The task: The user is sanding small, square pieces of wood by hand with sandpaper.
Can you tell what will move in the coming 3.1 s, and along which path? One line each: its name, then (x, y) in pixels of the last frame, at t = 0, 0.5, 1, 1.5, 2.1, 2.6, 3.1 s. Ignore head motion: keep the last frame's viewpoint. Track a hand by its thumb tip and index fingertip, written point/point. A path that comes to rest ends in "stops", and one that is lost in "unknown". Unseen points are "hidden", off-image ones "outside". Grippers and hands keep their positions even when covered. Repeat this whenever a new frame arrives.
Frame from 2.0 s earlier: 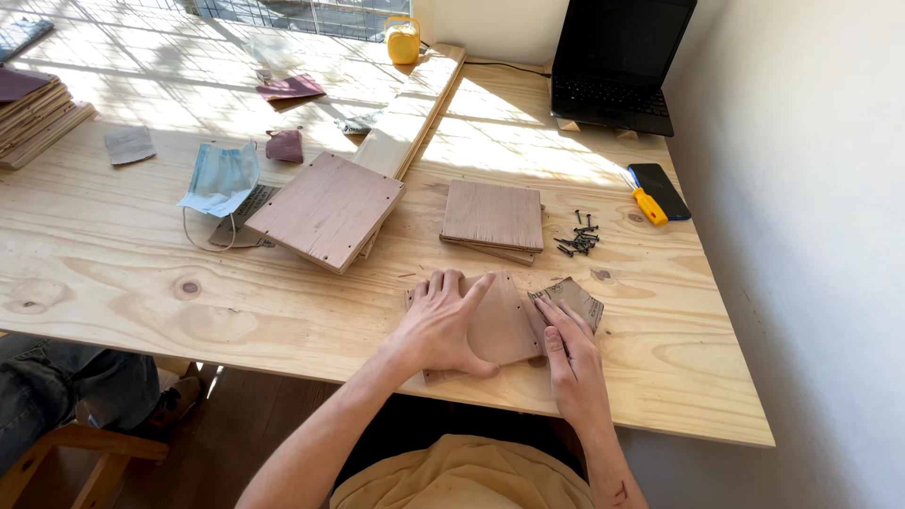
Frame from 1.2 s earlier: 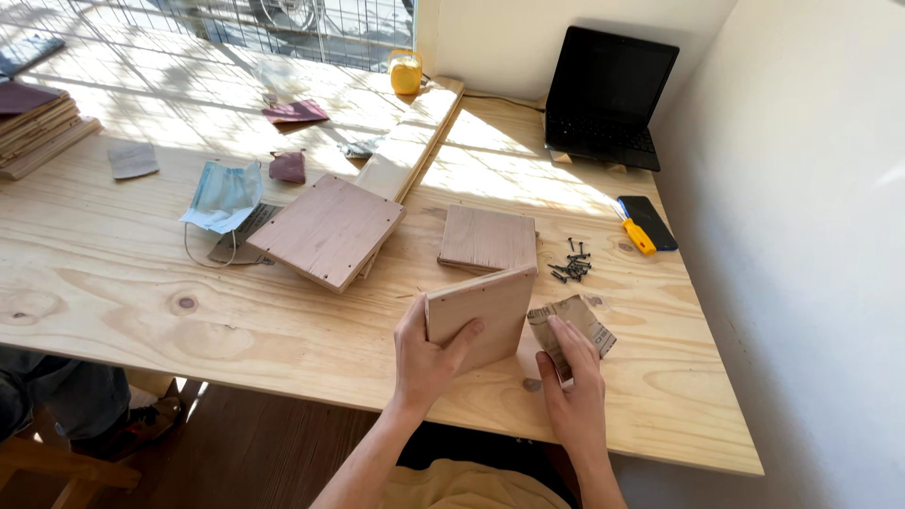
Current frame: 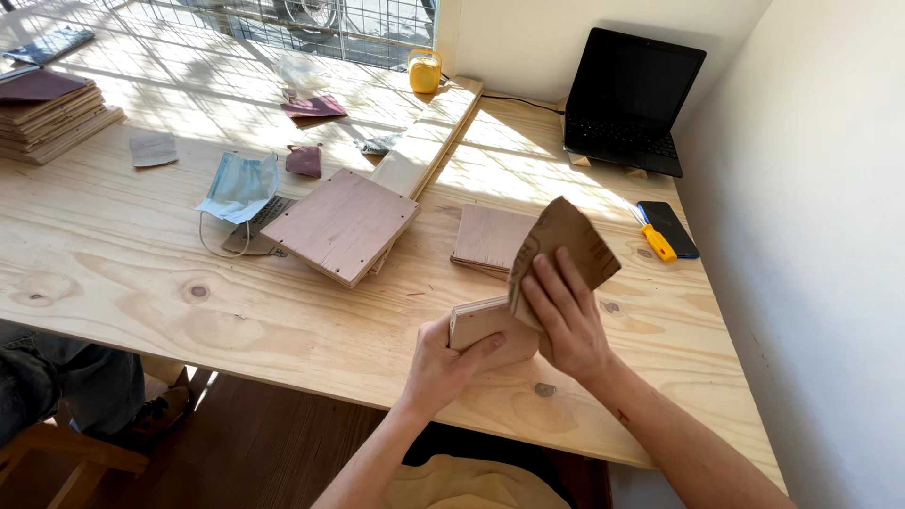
square plywood piece with drilled holes: (495, 332) (480, 329) (496, 334) (479, 328) (467, 335) (491, 337) (473, 332)
brown-backed maroon sandpaper sheet: (561, 257) (538, 285) (569, 256) (536, 284) (518, 297) (546, 259) (523, 291)
right hand: (539, 329)/(514, 280) (510, 353)/(500, 305) (528, 336)/(518, 283) (517, 349)/(507, 295) (505, 364)/(491, 311) (518, 350)/(501, 289) (515, 364)/(491, 311)

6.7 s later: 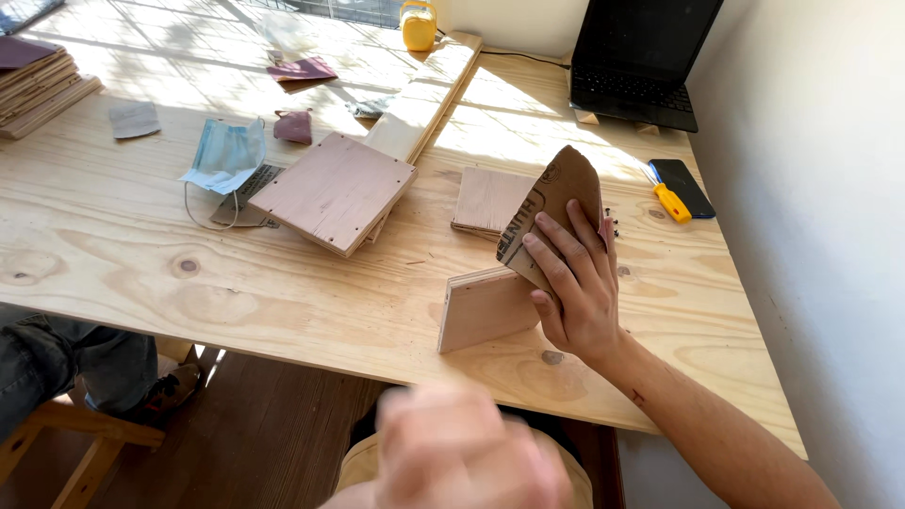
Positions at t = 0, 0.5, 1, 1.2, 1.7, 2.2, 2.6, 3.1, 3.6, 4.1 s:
square plywood piece with drilled holes: (489, 308) (498, 302) (475, 298) (495, 300) (467, 300) (486, 301) (489, 300) (484, 303) (463, 302) (492, 302)
brown-backed maroon sandpaper sheet: (554, 219) (560, 219) (533, 255) (560, 225) (523, 257) (543, 232) (552, 233) (552, 232) (521, 271) (559, 221)
left hand: outside/(502, 490) (512, 302)/(496, 307) (508, 302)/(490, 316) (514, 303)/(500, 311) (506, 309)/(478, 322) (511, 303)/(481, 321) (512, 304)/(499, 314) (489, 308)/(488, 298) (489, 306)/(484, 306) (497, 302)/(493, 300)
right hand: (539, 295)/(528, 239) (528, 301)/(517, 240) (521, 326)/(504, 271) (527, 307)/(516, 253) (516, 328)/(491, 282) (517, 322)/(495, 267) (525, 313)/(511, 259) (530, 311)/(512, 257) (521, 338)/(502, 283) (537, 305)/(517, 247)

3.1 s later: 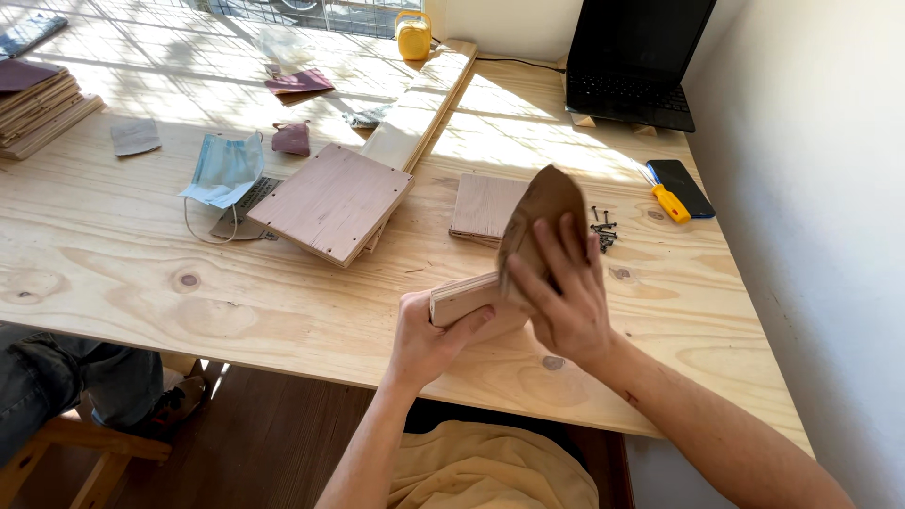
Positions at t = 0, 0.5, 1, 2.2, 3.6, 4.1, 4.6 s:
square plywood piece with drilled holes: (478, 308) (457, 308) (484, 307) (471, 296) (476, 323) (474, 332) (467, 318)
brown-backed maroon sandpaper sheet: (543, 235) (514, 275) (549, 224) (525, 224) (519, 264) (506, 285) (500, 287)
left hand: (484, 313)/(482, 303) (483, 311)/(479, 311) (491, 307)/(486, 305) (475, 319)/(499, 283) (487, 368)/(511, 307) (491, 420)/(497, 322) (490, 384)/(447, 300)
right hand: (523, 315)/(504, 261) (516, 342)/(495, 287) (530, 309)/(508, 251) (524, 315)/(495, 251) (537, 289)/(514, 254) (508, 314)/(479, 291) (500, 332)/(474, 302)

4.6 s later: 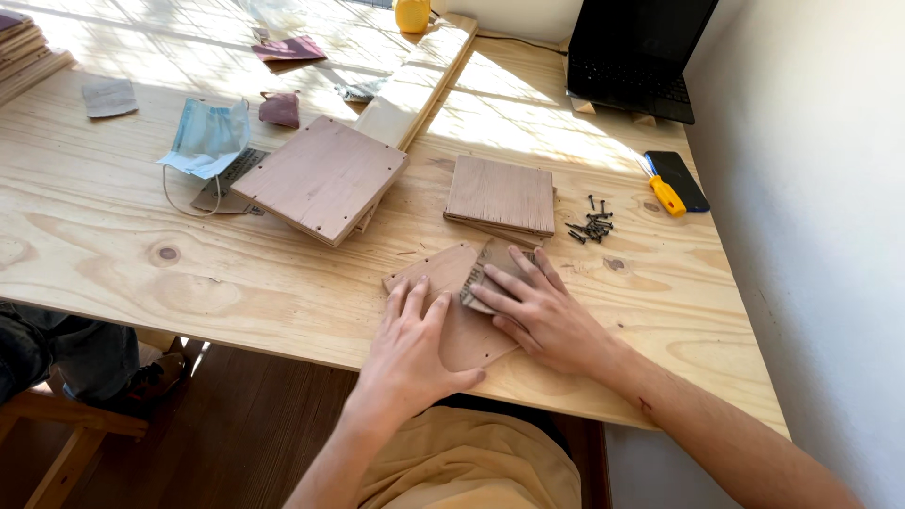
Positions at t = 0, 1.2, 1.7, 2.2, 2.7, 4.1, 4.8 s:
brown-backed maroon sandpaper sheet: (498, 277) (504, 294) (514, 276) (506, 302) (497, 323) (499, 309) (498, 337)
left hand: (483, 375)/(443, 288) (450, 307)/(459, 265) (444, 307)/(459, 265) (439, 320)/(456, 268) stops
right hand: (496, 323)/(471, 291) (494, 341)/(472, 295) (497, 321)/(486, 270) (488, 350)/(490, 294) (483, 369)/(485, 309) (482, 354)/(478, 302) (473, 370)/(484, 315)

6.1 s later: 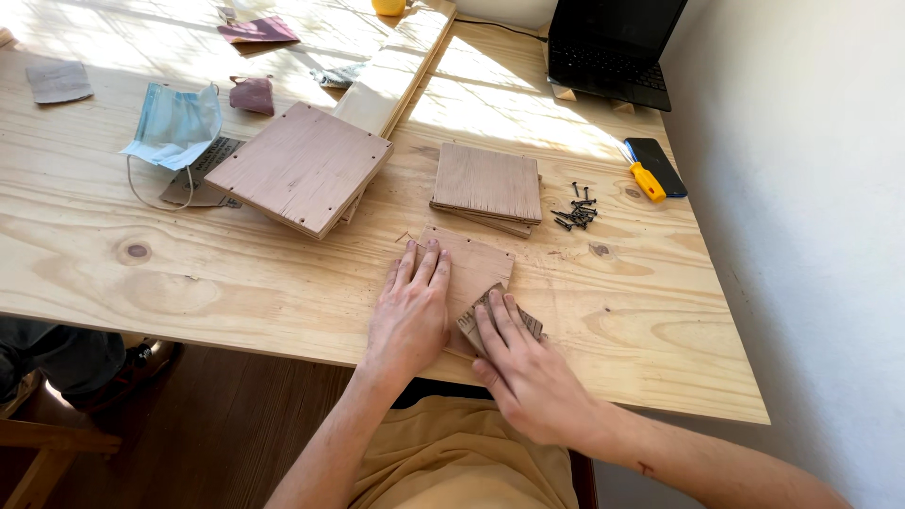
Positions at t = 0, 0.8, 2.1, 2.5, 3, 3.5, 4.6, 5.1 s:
brown-backed maroon sandpaper sheet: (498, 322) (495, 312) (495, 278) (498, 263) (495, 269) (563, 303) (502, 270) (504, 267)
left hand: (440, 304)/(445, 253) (435, 310)/(440, 253) (437, 296)/(438, 248) (434, 304)/(440, 254) (432, 306)/(436, 255) (436, 294)/(439, 257) (456, 268)/(481, 239) (454, 269)/(477, 241)
right hand: (474, 357)/(477, 299) (476, 346)/(479, 294) (469, 318)/(480, 265) (471, 293)/(480, 251) (467, 301)/(476, 256) (579, 300)/(550, 289) (482, 307)/(478, 256) (483, 303)/(479, 254)

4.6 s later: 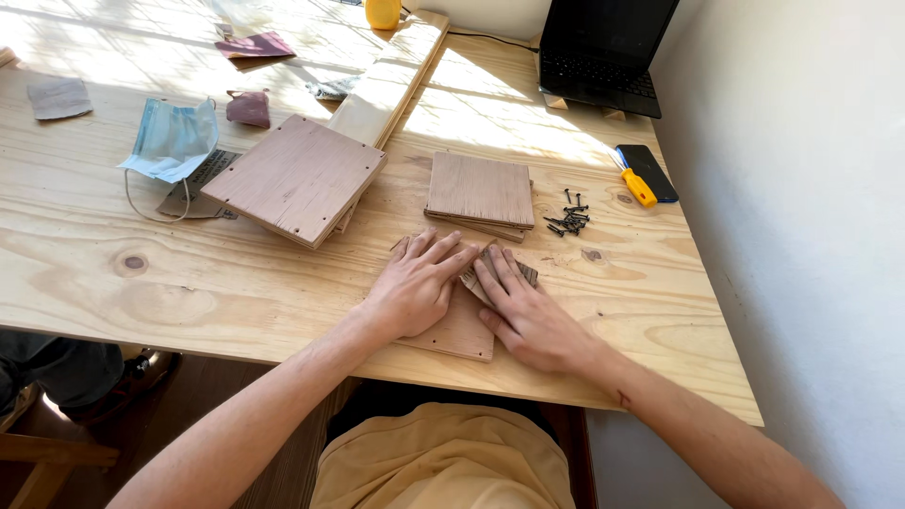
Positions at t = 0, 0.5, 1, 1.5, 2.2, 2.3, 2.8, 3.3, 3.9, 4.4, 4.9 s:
brown-backed maroon sandpaper sheet: (498, 277) (499, 275) (497, 285) (491, 312) (500, 279) (497, 283) (482, 320) (485, 328) (503, 280) (498, 294) (489, 324)
right hand: (479, 314)/(474, 264) (479, 309)/(475, 261) (474, 320)/(473, 273) (471, 348)/(469, 295) (478, 306)/(477, 262) (473, 320)/(472, 274) (463, 355)/(467, 301) (472, 369)/(468, 312) (478, 322)/(483, 271) (480, 341)/(478, 287) (469, 370)/(464, 311)

